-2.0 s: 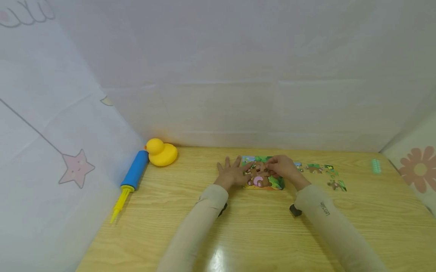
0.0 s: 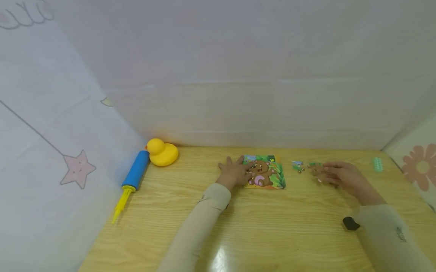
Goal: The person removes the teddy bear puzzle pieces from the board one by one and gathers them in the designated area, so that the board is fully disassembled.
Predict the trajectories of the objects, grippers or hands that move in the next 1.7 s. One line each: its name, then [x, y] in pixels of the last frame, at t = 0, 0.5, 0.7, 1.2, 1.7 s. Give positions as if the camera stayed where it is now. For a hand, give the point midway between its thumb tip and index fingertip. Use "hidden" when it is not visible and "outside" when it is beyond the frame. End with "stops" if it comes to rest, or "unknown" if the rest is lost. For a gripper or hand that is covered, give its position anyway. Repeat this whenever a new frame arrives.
brown center puzzle piece: [317, 174] [323, 178] [320, 178] [323, 181] [321, 184]

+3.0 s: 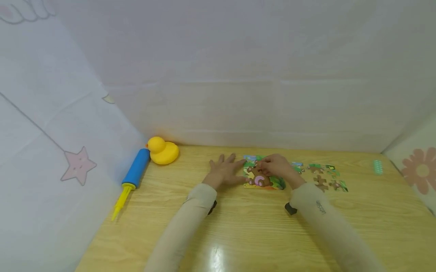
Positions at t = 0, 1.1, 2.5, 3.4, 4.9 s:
puzzle edge piece with bear paw: [251, 172] [250, 172] [258, 170] [296, 175] [301, 178]

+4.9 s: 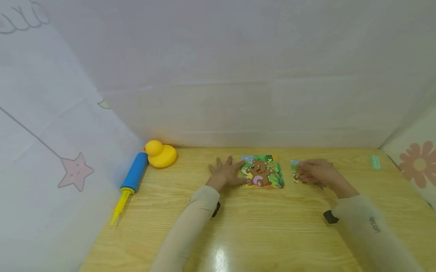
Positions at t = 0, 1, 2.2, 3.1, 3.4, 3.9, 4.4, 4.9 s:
green leafy corner puzzle piece: [276, 181] [276, 181] [275, 179] [276, 179] [285, 179] [301, 182] [326, 189] [340, 196]
left hand: [242, 170] [259, 172] unknown
right hand: [292, 165] [268, 169] [269, 169] [271, 170] [281, 171] [296, 175] [321, 181] [336, 190]

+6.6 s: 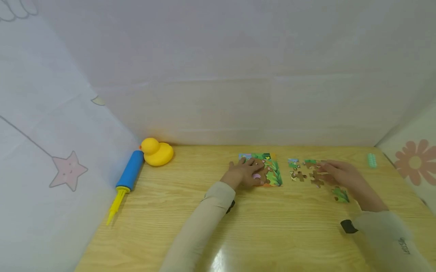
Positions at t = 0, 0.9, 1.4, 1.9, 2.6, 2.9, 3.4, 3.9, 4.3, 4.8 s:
pink and brown bear belly puzzle piece: [260, 179] [260, 179] [260, 179] [260, 179] [259, 177] [261, 178] [281, 176] [301, 181] [313, 189] [319, 192]
left hand: [258, 172] [247, 172] unknown
right hand: [314, 164] [270, 166] [260, 169] [258, 172] [259, 173] [261, 170] [280, 169] [302, 173] [312, 181] [320, 183]

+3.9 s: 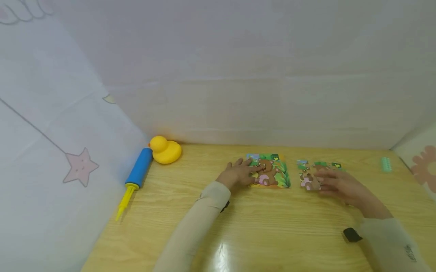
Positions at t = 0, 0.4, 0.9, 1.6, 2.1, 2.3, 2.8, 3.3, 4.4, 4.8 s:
pink and brown bear belly puzzle piece: [311, 184] [323, 192] [329, 195] stops
right hand: [311, 176] [323, 184] [331, 187] [338, 186] [323, 180] [312, 176] [284, 168] [260, 169] [253, 173] [255, 172]

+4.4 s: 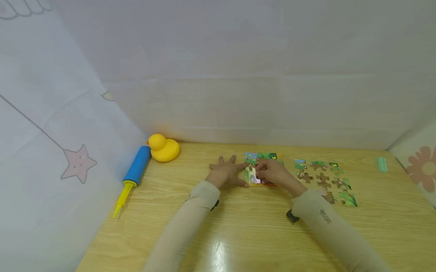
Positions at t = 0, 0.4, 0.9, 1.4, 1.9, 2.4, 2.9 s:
yellow corner puzzle piece with bear foot: [253, 177] [256, 175] [270, 173] [290, 177] [306, 188] [307, 194] [306, 195]
right hand: [251, 172] [252, 170] [267, 167] [287, 171] [303, 182] [303, 185] [309, 183]

